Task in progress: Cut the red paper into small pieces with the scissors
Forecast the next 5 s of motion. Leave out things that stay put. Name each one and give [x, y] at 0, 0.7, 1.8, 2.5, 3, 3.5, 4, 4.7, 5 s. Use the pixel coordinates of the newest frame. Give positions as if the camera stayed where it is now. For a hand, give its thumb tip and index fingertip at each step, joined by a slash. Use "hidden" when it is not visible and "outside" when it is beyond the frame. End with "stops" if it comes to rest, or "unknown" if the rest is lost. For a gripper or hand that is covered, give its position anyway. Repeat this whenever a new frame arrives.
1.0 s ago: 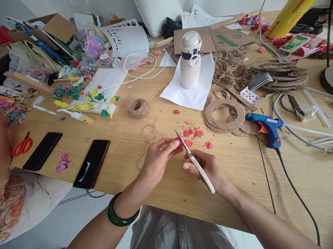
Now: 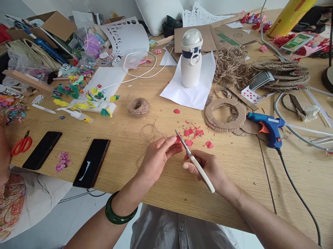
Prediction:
white-handled scissors: [194, 160] [194, 161] [202, 153] [208, 150] [196, 162] stops
small red paper piece: [178, 140] [179, 143] [185, 157] [192, 156] [181, 149] [180, 150] [178, 151] [176, 151] [176, 148]
left hand: [176, 137]/[180, 139] [180, 141]/[181, 143] [188, 159]/[187, 161] [193, 156]/[192, 157] [180, 147]/[180, 148] [180, 149]/[181, 150] [179, 149]/[180, 150] [177, 149]/[177, 149] [176, 145]/[181, 150]
right hand: [180, 167]/[186, 163] [179, 168]/[186, 163] [185, 159]/[192, 156] [190, 153]/[197, 148] [182, 173]/[188, 165] [183, 175]/[189, 167] [183, 175]/[187, 168] stops

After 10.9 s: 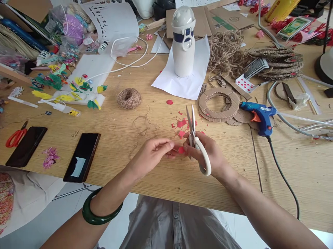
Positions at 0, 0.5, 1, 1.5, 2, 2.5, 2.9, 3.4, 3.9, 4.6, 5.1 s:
white-handled scissors: [197, 141] [196, 140] [188, 151] [187, 151] [187, 151] [187, 152] [186, 153] [185, 155] [185, 155] [195, 143] [199, 139]
small red paper piece: [181, 149] [180, 142] [170, 135] [171, 135] [171, 136] [170, 137] [169, 139] [166, 140] [166, 141] [181, 151] [182, 147]
left hand: [177, 143]/[181, 150] [180, 142]/[181, 144] [170, 135]/[171, 136] [171, 136]/[172, 138] [171, 137]/[172, 136] [170, 137]/[171, 137] [167, 138]/[170, 138] [167, 138]/[168, 140] [166, 138]/[167, 140] [182, 150]/[183, 152] [185, 147]/[185, 147]
right hand: [182, 147]/[186, 142] [180, 143]/[186, 140] [172, 162]/[178, 154] [172, 162]/[179, 155] [171, 161]/[180, 155] [172, 161]/[179, 156] [172, 162]/[178, 157] [171, 164]/[178, 160] [172, 164]/[179, 161] [180, 149]/[185, 145] [182, 143]/[188, 138]

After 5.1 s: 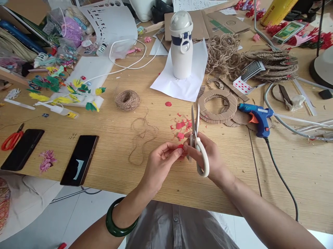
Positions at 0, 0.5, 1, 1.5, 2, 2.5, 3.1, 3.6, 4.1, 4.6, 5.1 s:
white-handled scissors: [198, 141] [188, 152] [185, 157] [185, 158] [184, 157] [185, 158] [184, 158] [185, 159] [185, 159] [185, 158] [191, 146]
small red paper piece: [181, 149] [169, 141] [166, 142] [167, 144] [167, 144] [167, 145] [167, 144] [167, 145] [167, 145] [167, 145] [172, 155]
left hand: [184, 149]/[183, 149] [169, 140]/[168, 143] [167, 141]/[167, 143] [168, 143]/[167, 144] [168, 142]/[167, 145] [169, 143]/[169, 145] [168, 143]/[168, 145] [169, 144]/[169, 146] [169, 145]/[168, 147] [169, 145]/[170, 146] [173, 152]/[172, 154]
right hand: [181, 145]/[187, 140] [172, 162]/[179, 155] [170, 168]/[177, 160] [170, 168]/[176, 163] [169, 169]/[181, 162] [170, 170]/[177, 162] [171, 168]/[180, 163] [171, 172]/[182, 164] [170, 170]/[177, 163] [171, 169]/[176, 162] [175, 153]/[180, 145]

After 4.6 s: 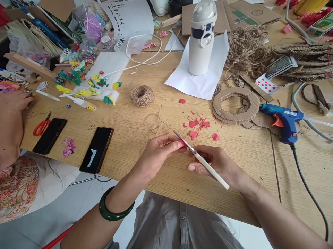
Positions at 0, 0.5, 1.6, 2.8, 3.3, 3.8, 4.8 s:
white-handled scissors: [200, 158] [208, 147] [216, 141] [201, 157] [200, 158] [209, 146] [204, 153]
small red paper piece: [182, 144] [186, 154] [197, 145] [185, 142] [183, 143] [191, 152] [184, 138]
left hand: [185, 144]/[185, 145] [188, 151]/[186, 153] [198, 142]/[197, 144] [185, 141]/[185, 142] [185, 141]/[185, 143] [192, 152]/[192, 153] [186, 139]/[184, 144]
right hand: [185, 168]/[189, 161] [191, 152]/[195, 145] [197, 145]/[203, 138] [186, 168]/[191, 161] [186, 168]/[190, 162] [191, 151]/[197, 147] [187, 162]/[191, 154]

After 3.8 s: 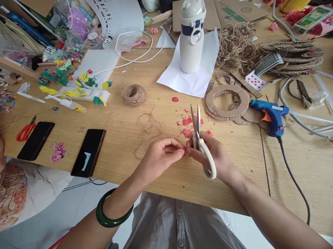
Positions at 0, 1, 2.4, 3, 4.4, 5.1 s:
white-handled scissors: [201, 142] [197, 150] [195, 151] [194, 154] [194, 156] [203, 141]
small red paper piece: [185, 149] [177, 136] [175, 137] [176, 140] [174, 143] [180, 146]
left hand: [186, 150]/[185, 151] [179, 137]/[178, 142] [178, 137]/[176, 142] [178, 142]/[174, 146] [176, 142]/[174, 146] [182, 147]/[181, 150]
right hand: [184, 148]/[190, 144] [180, 159]/[185, 151] [181, 163]/[186, 154] [180, 166]/[187, 157] [179, 167]/[186, 161] [185, 147]/[190, 143]

